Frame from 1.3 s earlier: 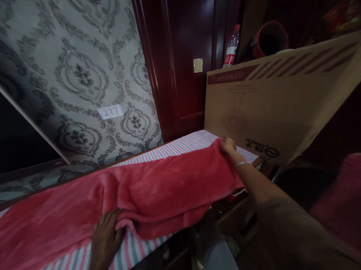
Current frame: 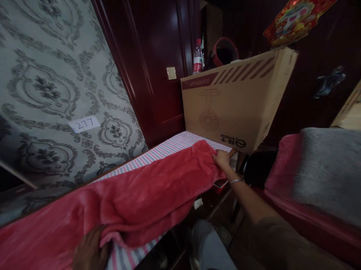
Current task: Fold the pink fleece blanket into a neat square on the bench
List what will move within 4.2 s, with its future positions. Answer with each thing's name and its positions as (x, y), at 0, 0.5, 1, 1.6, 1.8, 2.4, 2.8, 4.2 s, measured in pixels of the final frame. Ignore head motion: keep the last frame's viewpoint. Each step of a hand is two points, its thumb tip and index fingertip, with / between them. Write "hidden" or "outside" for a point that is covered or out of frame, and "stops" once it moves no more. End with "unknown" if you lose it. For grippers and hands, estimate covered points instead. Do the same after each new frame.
pink fleece blanket: (118, 204) (113, 203) (115, 204) (114, 204) (113, 206) (104, 221) (105, 219) (106, 216)
left hand: (104, 238)/(106, 228) (105, 239)/(107, 229) (105, 240)/(106, 228) (105, 239)/(107, 227) (107, 240)/(106, 226) (191, 177)/(182, 166) (174, 172)/(176, 175) (183, 184)/(180, 174)
right hand: (213, 155)/(214, 153) (206, 131)/(207, 130) (215, 154)/(218, 149) (216, 156)/(218, 147) (212, 160)/(213, 145) (186, 163)/(181, 155) (189, 191)/(186, 181) (188, 180)/(179, 171)

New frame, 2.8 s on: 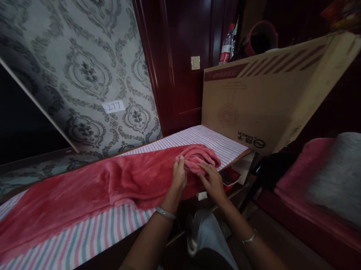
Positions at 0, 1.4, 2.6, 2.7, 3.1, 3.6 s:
pink fleece blanket: (127, 180) (128, 177) (124, 179) (124, 179) (125, 180) (115, 181)
left hand: (185, 156)/(186, 160) (192, 167)/(191, 159) (132, 173)/(130, 172) (132, 175)/(130, 173) (128, 177)/(127, 173) (152, 172)/(152, 169)
right hand: (196, 175)/(195, 166) (198, 164)/(190, 156) (198, 162)/(194, 159) (198, 161)/(195, 156) (202, 157)/(201, 155) (189, 162)/(189, 145)

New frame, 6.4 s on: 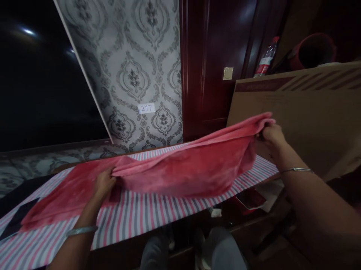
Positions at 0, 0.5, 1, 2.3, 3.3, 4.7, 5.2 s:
pink fleece blanket: (161, 173) (147, 142) (149, 171) (152, 173) (154, 176) (157, 171) (171, 184)
left hand: (112, 173)/(116, 166) (74, 145)/(74, 137) (102, 202)/(107, 196) (106, 201)/(110, 197) (109, 207)/(115, 200) (147, 192)/(153, 182) (113, 165)/(117, 159)

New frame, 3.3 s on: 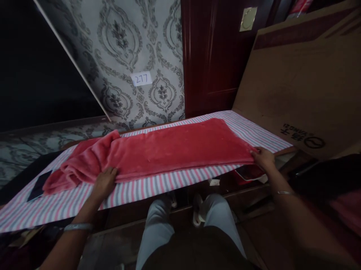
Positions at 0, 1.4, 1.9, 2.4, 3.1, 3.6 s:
pink fleece blanket: (152, 152) (154, 148) (165, 160) (148, 124) (149, 155) (147, 154)
left hand: (112, 178)/(117, 173) (146, 167)/(152, 158) (106, 142)/(110, 136) (97, 131)/(98, 119) (130, 183)/(138, 173) (156, 177)/(164, 170)
right hand: (250, 150)/(251, 149) (254, 139)/(251, 135) (282, 102)/(289, 94) unknown

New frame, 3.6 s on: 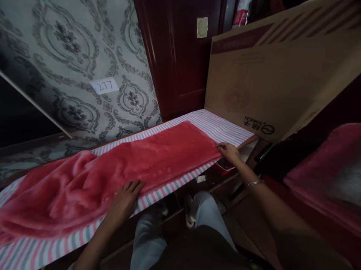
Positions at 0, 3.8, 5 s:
pink fleece blanket: (121, 171) (145, 166) (144, 168)
left hand: (135, 194)/(145, 184) (142, 138)/(142, 143) (140, 139)/(140, 142)
right hand: (220, 147)/(216, 147) (189, 119)/(188, 124) (188, 122)/(186, 121)

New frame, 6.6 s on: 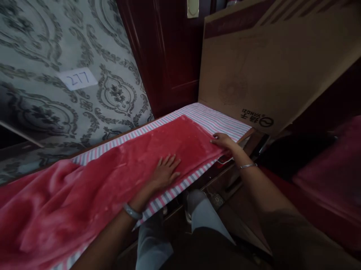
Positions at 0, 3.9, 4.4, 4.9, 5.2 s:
pink fleece blanket: (118, 180) (112, 187) (116, 185) (116, 184) (109, 188)
left hand: (180, 174)/(181, 161) (156, 191)/(160, 184) (155, 189)/(153, 176) stops

